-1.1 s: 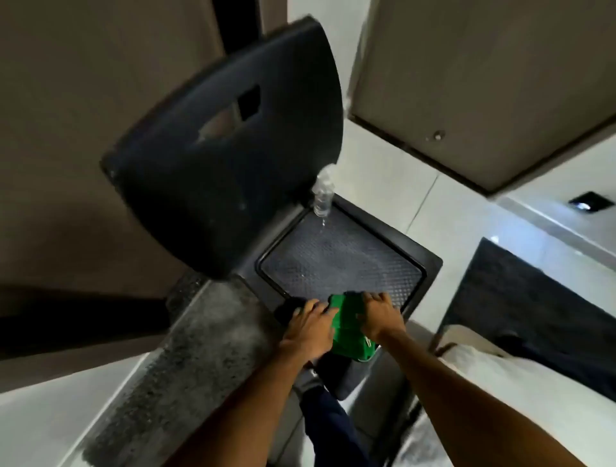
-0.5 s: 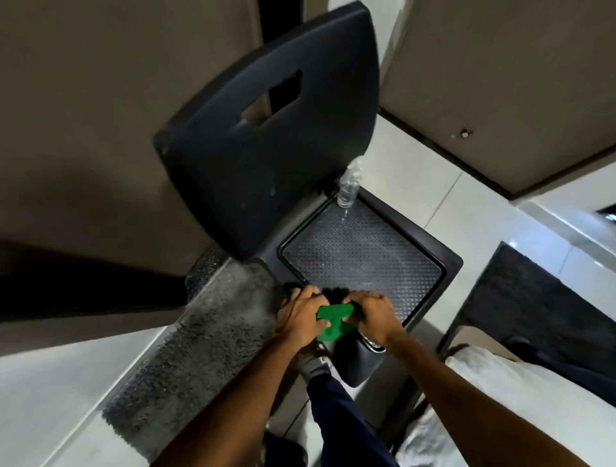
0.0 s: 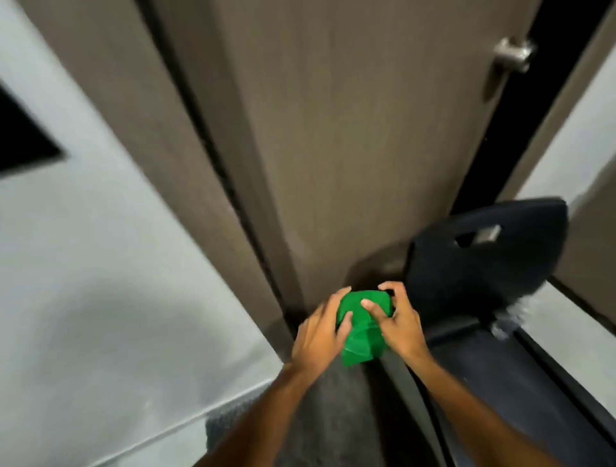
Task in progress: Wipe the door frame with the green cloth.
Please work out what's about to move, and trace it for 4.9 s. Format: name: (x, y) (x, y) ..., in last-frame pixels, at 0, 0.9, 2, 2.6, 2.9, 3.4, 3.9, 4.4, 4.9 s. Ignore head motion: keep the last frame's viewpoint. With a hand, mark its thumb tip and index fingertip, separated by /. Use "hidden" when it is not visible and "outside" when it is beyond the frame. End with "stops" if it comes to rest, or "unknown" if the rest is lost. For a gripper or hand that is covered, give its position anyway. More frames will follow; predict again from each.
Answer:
green cloth: (363, 325) outside hidden hidden hidden hidden hidden hidden outside

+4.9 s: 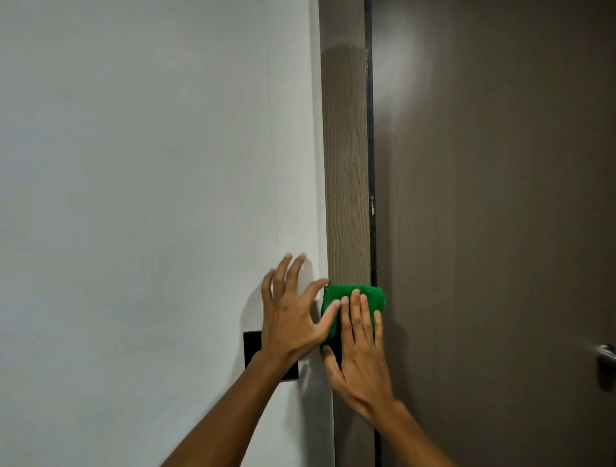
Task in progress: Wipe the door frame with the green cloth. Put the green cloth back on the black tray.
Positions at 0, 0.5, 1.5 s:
green cloth: (353, 313) (393, 391) outside
left hand: (334, 302)/(325, 283) (376, 391)/(380, 371) outside
right hand: (326, 345)/(346, 296) (401, 401)/(421, 360) unknown

